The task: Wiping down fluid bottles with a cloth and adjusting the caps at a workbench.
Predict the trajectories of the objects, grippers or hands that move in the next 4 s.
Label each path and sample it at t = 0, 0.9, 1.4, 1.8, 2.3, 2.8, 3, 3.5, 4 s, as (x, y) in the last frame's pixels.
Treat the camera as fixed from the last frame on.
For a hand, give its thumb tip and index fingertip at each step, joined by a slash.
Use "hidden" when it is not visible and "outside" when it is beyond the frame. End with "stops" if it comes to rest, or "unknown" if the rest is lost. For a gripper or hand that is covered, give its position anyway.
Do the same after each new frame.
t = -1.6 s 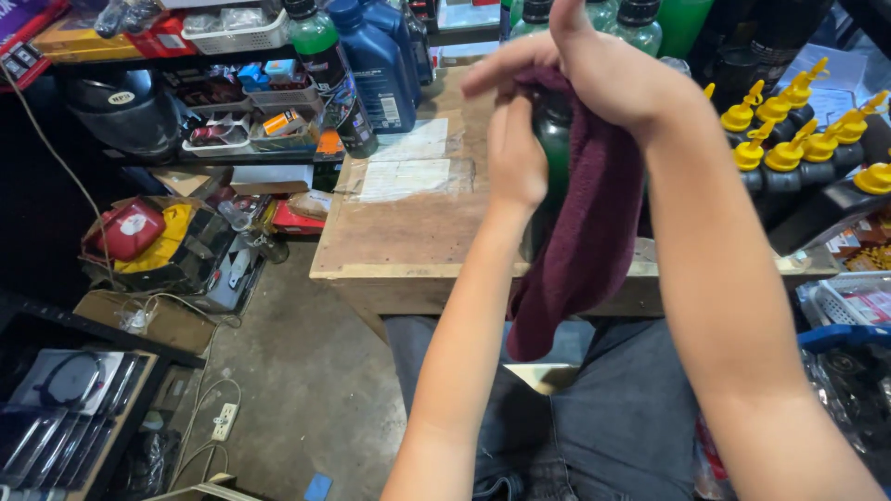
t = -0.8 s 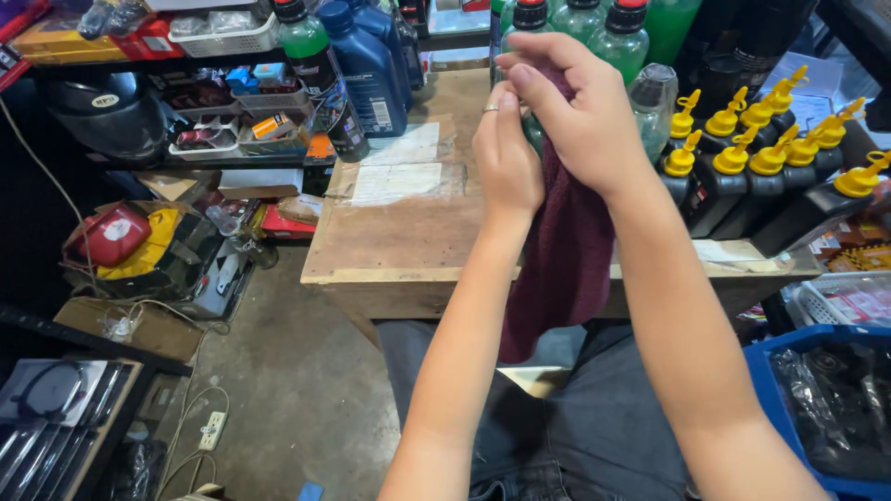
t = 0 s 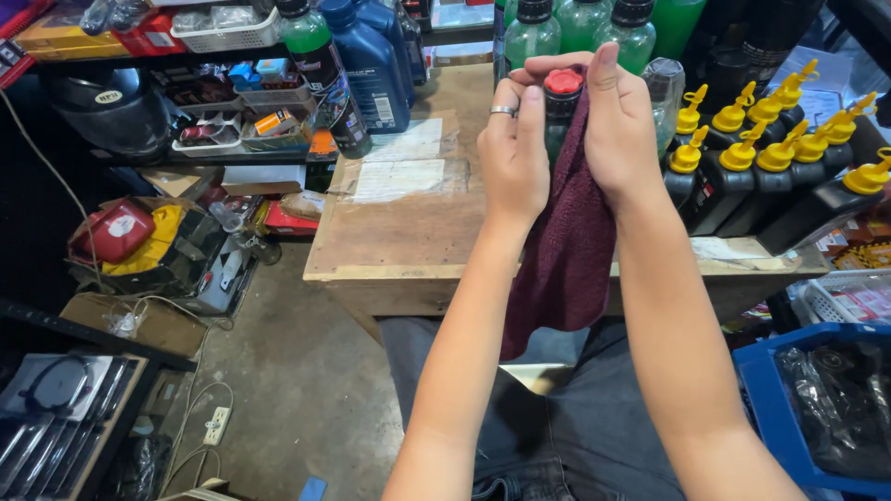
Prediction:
left hand: (537, 97)/(548, 90) (504, 101)/(546, 106) (513, 98)/(550, 102) (527, 92)/(551, 95) (537, 82)/(557, 98) (545, 84)/(553, 114) (533, 77)/(565, 86) (539, 85)/(561, 100) (547, 86)/(552, 118)
right hand: (610, 49)/(531, 68) (565, 100)/(550, 61) (568, 100)/(564, 64) (567, 99)/(563, 60) (572, 100)/(562, 59) (575, 100)/(562, 65) (574, 102)/(576, 67) (573, 104)/(568, 67) (575, 106)/(563, 64)

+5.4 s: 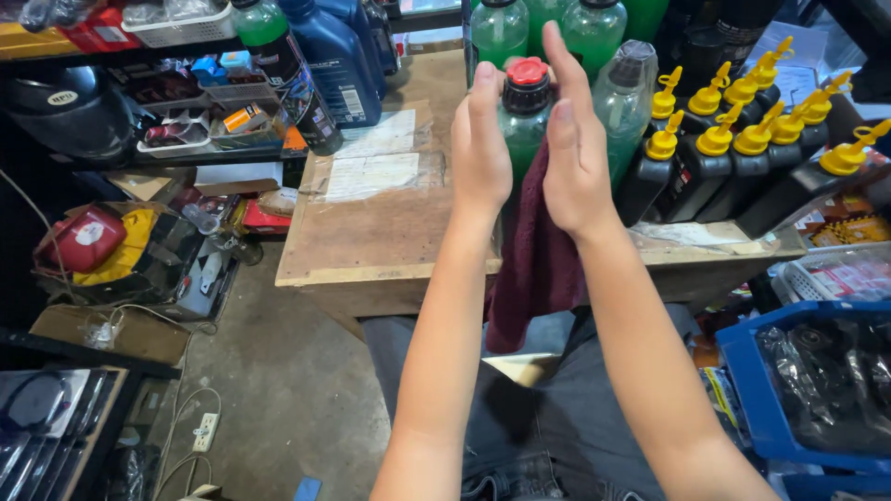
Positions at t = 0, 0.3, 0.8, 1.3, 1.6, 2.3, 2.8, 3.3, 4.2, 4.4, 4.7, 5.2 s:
green fluid bottle with red cap: (525, 146) (528, 134) (533, 139) (433, 144) (419, 201) (462, 220) (468, 173) (485, 179) (471, 199) (482, 195) (488, 187) (489, 187)
maroon cloth: (535, 253) (517, 279) (506, 301) (495, 274) (457, 305) (506, 296) (517, 287) (511, 299) (513, 296) (511, 300) stops
left hand: (481, 79)/(532, 83) (483, 86)/(524, 97) (491, 81)/(523, 93) (430, 129)/(434, 100) (355, 182)/(393, 162) (403, 175)/(453, 121) (377, 85)/(395, 37) (442, 109)/(461, 65) (464, 127)/(445, 5) (482, 112)/(507, 41) (482, 92)/(514, 80) (486, 101)/(509, 82)
right hand: (562, 106)/(555, 32) (521, 152)/(604, 65) (533, 208)/(584, 124) (450, 101)/(445, 10) (419, 193)/(432, 94) (508, 141)/(430, 171) (520, 122)/(445, 74) (517, 188)/(454, 140) (533, 147)/(443, 167) (533, 168)/(483, 203) (532, 188)/(498, 216) (532, 183)/(494, 211)

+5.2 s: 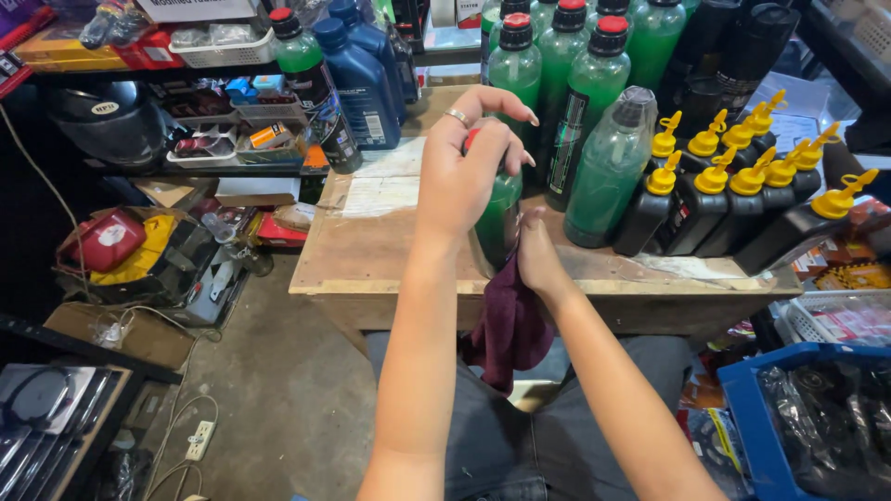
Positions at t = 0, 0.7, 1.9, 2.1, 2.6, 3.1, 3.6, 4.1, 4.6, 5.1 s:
green fluid bottle with red cap: (498, 209) (496, 210) (490, 203) (488, 214) (492, 215) (499, 257) (481, 329) (461, 324) (442, 247) (395, 184)
maroon cloth: (510, 320) (509, 324) (509, 298) (514, 295) (509, 312) (514, 328) (530, 301) (506, 356) (484, 396) (453, 333)
left hand: (500, 131)/(521, 116) (491, 131)/(511, 114) (497, 132)/(475, 32) (508, 143)/(464, 26) (501, 171)/(529, 126) (502, 261)/(496, 259) (492, 450)/(487, 427) (436, 367)/(436, 354) (457, 220)/(456, 219) (381, 159)/(362, 139)
right hand: (539, 208)/(502, 233) (537, 206)/(491, 211) (589, 146)/(458, 127) (554, 109)/(431, 142) (552, 155)/(476, 206) (513, 219)/(499, 199) (530, 179)/(432, 216) (499, 230)/(426, 234) (503, 227)/(451, 210) (455, 197)/(418, 124)

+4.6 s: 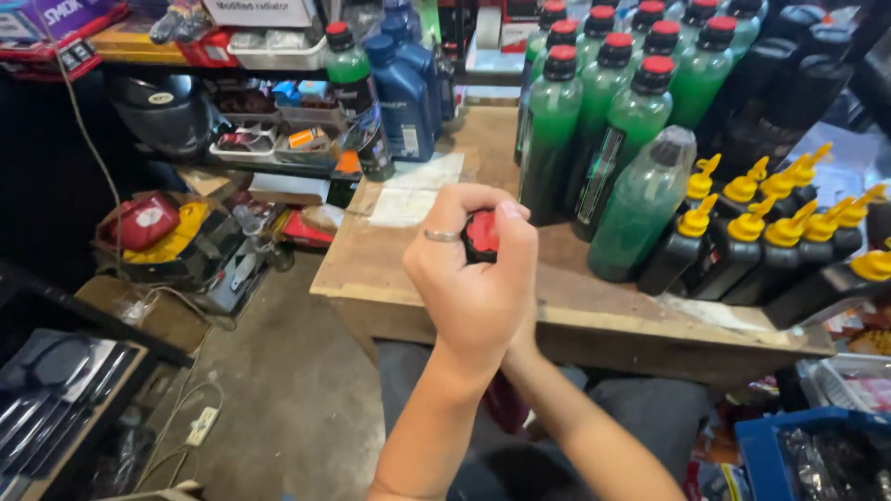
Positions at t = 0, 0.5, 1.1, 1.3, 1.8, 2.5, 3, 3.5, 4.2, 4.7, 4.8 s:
green fluid bottle with red cap: (484, 244) (442, 175) (430, 196) (434, 165) (433, 115) (423, 80) (415, 79) (412, 76) (409, 82) stops
maroon cloth: (505, 401) (486, 333) (490, 321) (485, 313) (489, 311) (490, 316) (490, 313) stops
left hand: (513, 217)/(513, 215) (438, 146)/(419, 123) (490, 238)/(414, 206) (484, 222)/(409, 180) (466, 182)/(413, 140) (448, 163)/(408, 127) (446, 151)/(388, 123) (440, 146)/(358, 125) (440, 141)/(361, 126) (443, 137)/(396, 95) (444, 139)/(400, 95)
right hand: (545, 230)/(491, 206) (509, 193)/(474, 114) (479, 170)/(444, 185) (480, 197)/(454, 191) (465, 210)/(471, 191) (463, 208)/(468, 194) (459, 211)/(459, 201) (461, 210)/(458, 202) stops

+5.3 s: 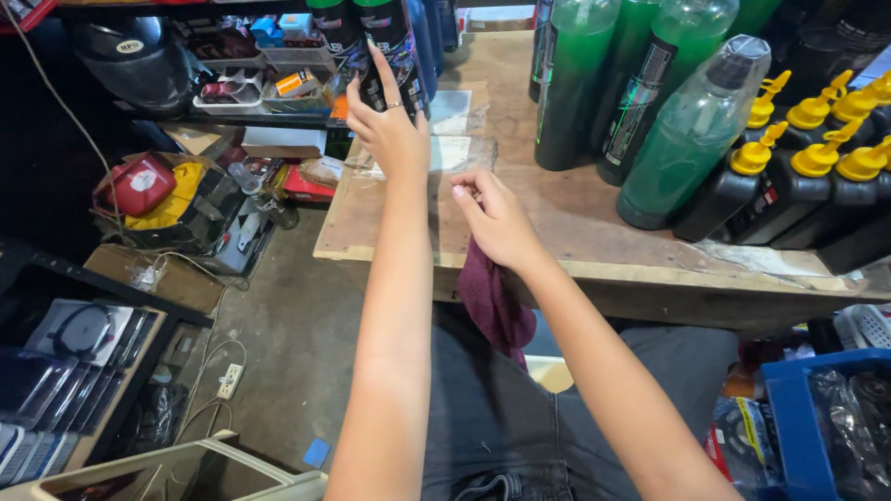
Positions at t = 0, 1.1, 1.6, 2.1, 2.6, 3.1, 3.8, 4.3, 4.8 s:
green fluid bottle with red cap: (388, 42) (410, 34) stops
maroon cloth: (494, 298) (499, 315) (587, 228) (547, 268) (561, 262) (593, 272) (602, 227) (596, 220) (605, 216)
left hand: (417, 116)/(377, 55) (431, 100)/(400, 67) (440, 109)/(427, 91) (433, 111)/(425, 96) (557, 99)/(505, 30) (599, 109)/(550, 42) (587, 220)/(578, 156) (595, 226)/(579, 156) (587, 232)/(580, 170)
right hand: (461, 195)/(455, 185) (448, 224)/(458, 197) (525, 64)/(545, 52) (477, 178)/(505, 161) (468, 229)/(497, 185) (512, 248)/(523, 224) (579, 59)/(565, 19) (555, 41)/(579, 57) (593, 37)/(616, 59)

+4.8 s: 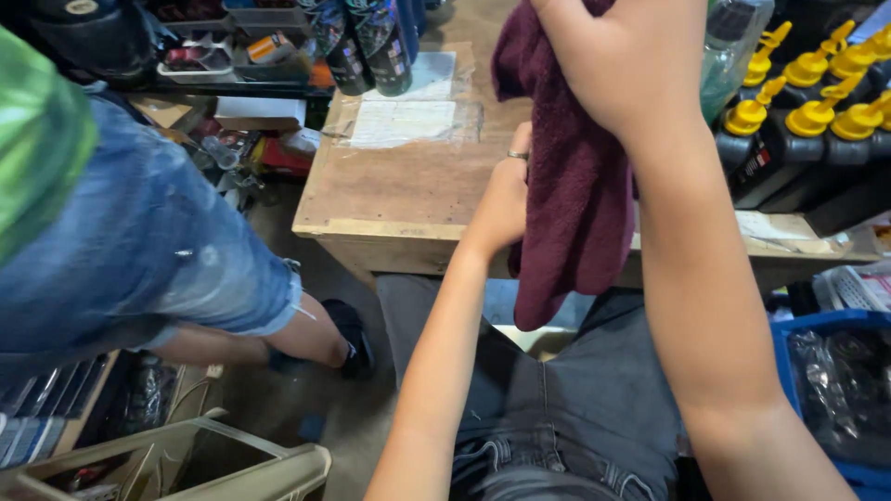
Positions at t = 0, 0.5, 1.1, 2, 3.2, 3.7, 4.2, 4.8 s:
maroon cloth: (571, 174) (570, 183) (565, 178) (554, 176) (556, 158) (549, 159) (555, 162) (558, 143)
left hand: (562, 194)/(554, 130) (564, 189)/(561, 128) (557, 185)/(556, 127) (554, 186)/(553, 130) (556, 186)/(547, 121) (553, 182)/(547, 121) (555, 180)/(551, 125) (558, 175)/(555, 120)
right hand: outside/(578, 8) (592, 51)/(611, 71) (668, 201)/(675, 211) (615, 10)/(618, 46) outside outside outside outside

